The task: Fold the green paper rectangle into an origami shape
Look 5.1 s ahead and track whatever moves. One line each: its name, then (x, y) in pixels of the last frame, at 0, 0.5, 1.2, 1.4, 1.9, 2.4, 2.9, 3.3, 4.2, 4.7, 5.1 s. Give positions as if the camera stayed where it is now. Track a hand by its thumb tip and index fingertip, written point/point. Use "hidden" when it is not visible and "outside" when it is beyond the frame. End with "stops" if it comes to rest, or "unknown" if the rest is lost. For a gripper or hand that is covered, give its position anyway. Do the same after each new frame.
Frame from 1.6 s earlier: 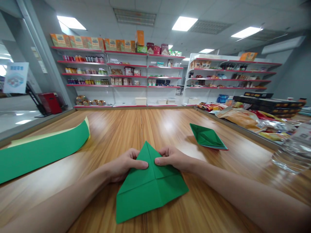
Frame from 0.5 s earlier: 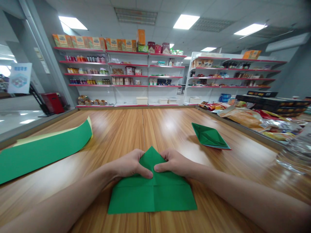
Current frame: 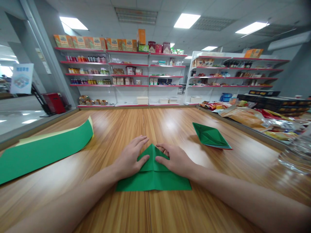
green paper folded to a point: (154, 171) (155, 173) (154, 175) (154, 176) (156, 181) (155, 183) (154, 184) (156, 183) (158, 183) (162, 186) (165, 187)
left hand: (151, 157)/(152, 141) (156, 166)/(154, 148) (154, 173)/(154, 148) (153, 173)/(157, 161) (155, 177)/(158, 175) (154, 178)/(158, 176) (154, 179)/(158, 177) (153, 180)/(161, 174) (156, 179)/(164, 175) (156, 189)/(165, 172) (168, 200)/(168, 169)
right hand: (156, 159)/(155, 150) (156, 163)/(153, 148) (154, 172)/(152, 147) (154, 173)/(153, 147) (156, 178)/(152, 152) (157, 183)/(152, 151) (157, 183)/(153, 149) (161, 184)/(156, 150) (157, 180)/(155, 153) (162, 185)/(155, 150) (165, 186)/(158, 150)

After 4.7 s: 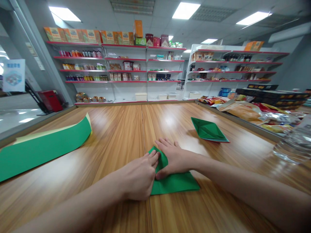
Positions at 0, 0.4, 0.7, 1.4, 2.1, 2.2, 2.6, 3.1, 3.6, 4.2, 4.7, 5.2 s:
green paper folded to a point: (160, 179) (164, 180) (163, 176) (165, 174) (168, 176) (168, 177) (169, 176) (163, 175) (165, 184) (175, 193) (171, 190) (166, 156)
left hand: (154, 182)/(164, 166) (166, 192)/(166, 162) (165, 196)/(166, 163) (167, 194)/(170, 161) (168, 195)/(172, 162) (167, 196)/(172, 163) (168, 197)/(170, 162) (168, 195)/(173, 164) (167, 168)/(163, 169) (171, 182)/(169, 169) (165, 179)/(162, 167) (160, 152)/(155, 145)
right hand: (160, 178)/(154, 145) (164, 179)/(157, 144) (171, 182)/(161, 142) (168, 221)/(166, 167) (156, 209)/(166, 164) (157, 210)/(166, 164) (160, 207)/(170, 164) (158, 214)/(161, 170) (174, 168)/(177, 160) (183, 178)/(195, 175) (187, 164)/(198, 169) (177, 166)/(172, 165)

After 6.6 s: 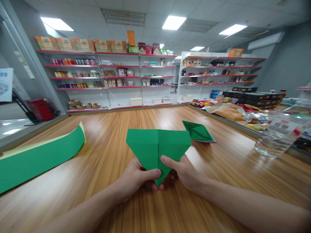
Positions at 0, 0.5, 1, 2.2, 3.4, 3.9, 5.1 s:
green paper folded to a point: (158, 150) (160, 151) (161, 149) (156, 155) (147, 169) (146, 171) (146, 168)
left hand: (164, 171)/(166, 173) (168, 172)/(164, 170) (165, 171)/(168, 177) (148, 157)/(144, 163) (150, 163)/(154, 161) (150, 165)/(155, 158) (149, 160)/(151, 155)
right hand: (162, 156)/(160, 161) (162, 158)/(160, 148) (162, 156)/(160, 154) (157, 165)/(154, 164) (161, 163)/(163, 172) (162, 161)/(160, 167) (164, 158)/(164, 164)

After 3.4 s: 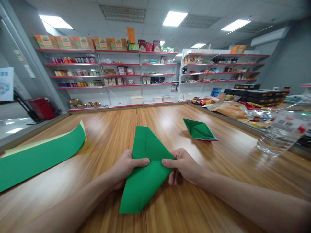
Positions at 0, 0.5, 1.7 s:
right hand: (162, 160)/(164, 170) (163, 159)/(161, 164) (165, 156)/(165, 162)

